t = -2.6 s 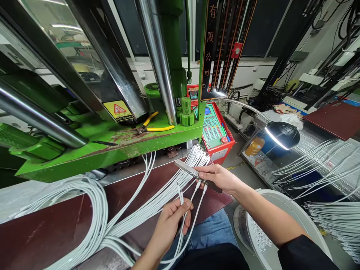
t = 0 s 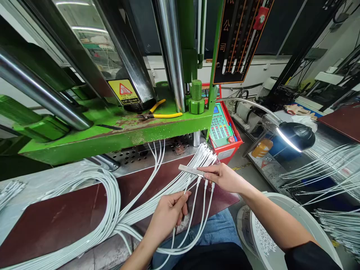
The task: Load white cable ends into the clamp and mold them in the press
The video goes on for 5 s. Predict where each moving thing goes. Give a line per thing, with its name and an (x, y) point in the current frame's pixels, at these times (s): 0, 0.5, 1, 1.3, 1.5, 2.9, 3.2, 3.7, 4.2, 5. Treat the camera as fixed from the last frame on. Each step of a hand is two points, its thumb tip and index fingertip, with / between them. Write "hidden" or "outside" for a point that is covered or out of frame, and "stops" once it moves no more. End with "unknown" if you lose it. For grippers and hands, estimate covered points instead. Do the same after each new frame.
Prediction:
flat metal clamp bar: (197, 173) (194, 175) (190, 173) (190, 175) (189, 175) (190, 173) (190, 173) (188, 170) (161, 167) (162, 169)
bunch of white cables: (194, 219) (194, 218) (194, 217) (195, 218) (194, 215) (195, 213) (194, 213) (193, 210) (181, 200) (184, 204)
bunch of white cables: (153, 174) (153, 174) (153, 174) (153, 174) (153, 174) (153, 174) (153, 174) (153, 174) (153, 174) (158, 161)
left hand: (190, 193)/(189, 212) (189, 193)/(186, 213) (187, 192)/(186, 211) (183, 191)/(182, 210) (182, 190)/(181, 211) (186, 190)/(183, 212) (185, 191)/(183, 213) (187, 189)/(186, 205) (171, 194)/(171, 203) (159, 148)/(164, 149)
right hand: (204, 175)/(198, 170) (202, 177)/(194, 172) (198, 175)/(191, 169) (197, 176)/(190, 171) (197, 176)/(191, 170) (196, 175)/(189, 169) (197, 176)/(190, 170) (194, 172)/(188, 167) (171, 164)/(165, 163) (164, 133)/(166, 129)

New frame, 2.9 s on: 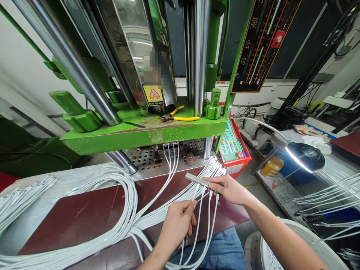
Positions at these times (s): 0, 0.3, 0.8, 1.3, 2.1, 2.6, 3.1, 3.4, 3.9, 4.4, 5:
flat metal clamp bar: (202, 182) (202, 182) (199, 180) (174, 175) stops
flat metal clamp bar: hidden hidden hidden hidden hidden hidden hidden (184, 186) (182, 194) (183, 195) (194, 201)
bunch of white cables: (202, 227) (202, 227) (201, 224) (187, 211) (189, 213) stops
bunch of white cables: (170, 177) (170, 177) (170, 177) (170, 177) (171, 168) (167, 168) (180, 194) (191, 224) (194, 238) (195, 241) (199, 244)
white plastic molding runner: hidden hidden hidden hidden hidden hidden (170, 162) (186, 192) (189, 199) (190, 202) (222, 184)
left hand: (198, 199)/(194, 221) (197, 199)/(194, 222) (199, 197)/(197, 214) (184, 201)/(183, 211) (174, 156)/(179, 158) (172, 154)/(176, 155) (180, 181)/(189, 186) (164, 180)/(173, 185) (174, 182)/(182, 188) (177, 184)/(184, 191) (182, 189)/(189, 196)
right hand: (209, 185)/(201, 179) (209, 186)/(202, 180) (206, 182)/(199, 177) (183, 173)/(177, 171) (179, 143)/(180, 140) unknown

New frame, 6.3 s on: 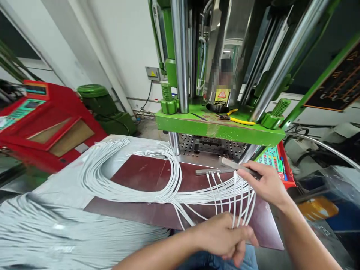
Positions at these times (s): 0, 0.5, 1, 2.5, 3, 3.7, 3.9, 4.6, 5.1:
flat metal clamp bar: (211, 171) (211, 171) (211, 171) (213, 170) (215, 165) (217, 163) (218, 164) (219, 164) (222, 165)
flat metal clamp bar: (239, 167) (212, 158) (199, 157) stops
bunch of white cables: (219, 202) (219, 202) (219, 202) (219, 202) (225, 203) (223, 200) (224, 202) (224, 201) (227, 201)
bunch of white cables: (242, 211) (144, 171) (172, 179) (168, 162) stops
left hand: (254, 224)/(260, 242) (164, 160)/(174, 165) (182, 159)/(180, 162) (206, 172)/(207, 172) (207, 165)/(208, 164) (206, 165)/(208, 163) (207, 166)/(208, 164) (208, 168)/(209, 165) (209, 167)/(211, 166)
right hand: (238, 172)/(238, 172) (213, 159)/(218, 167) (200, 160)/(204, 157) (242, 177)/(250, 188) (248, 179)/(242, 187) (233, 176)/(232, 188) (231, 176)/(231, 187) (231, 176)/(232, 187) (243, 164)/(244, 173)

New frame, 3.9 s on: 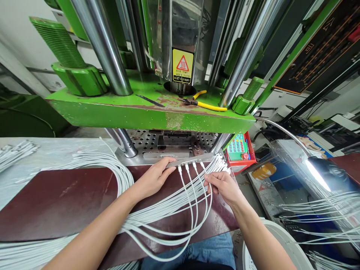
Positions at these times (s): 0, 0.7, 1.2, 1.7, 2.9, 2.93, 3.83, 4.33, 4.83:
flat metal clamp bar: (189, 160) (190, 160) (194, 161) (187, 149) (178, 141) (178, 141) (183, 144) (181, 145) (181, 141)
bunch of white cables: (198, 206) (199, 206) (201, 207) (198, 196) (185, 179) (186, 180) (191, 186) (190, 186) (190, 181)
left hand: (175, 167)/(176, 162) (175, 169)/(178, 164) (177, 169)/(180, 165) (183, 164)/(182, 165) (189, 163)/(191, 168) (189, 163)/(190, 166) (187, 155)/(189, 157) (185, 154)/(187, 157) (196, 168)/(196, 172)
right hand: (204, 174)/(205, 186) (204, 174)/(206, 185) (216, 159)/(217, 167) (189, 149)/(188, 151) unknown

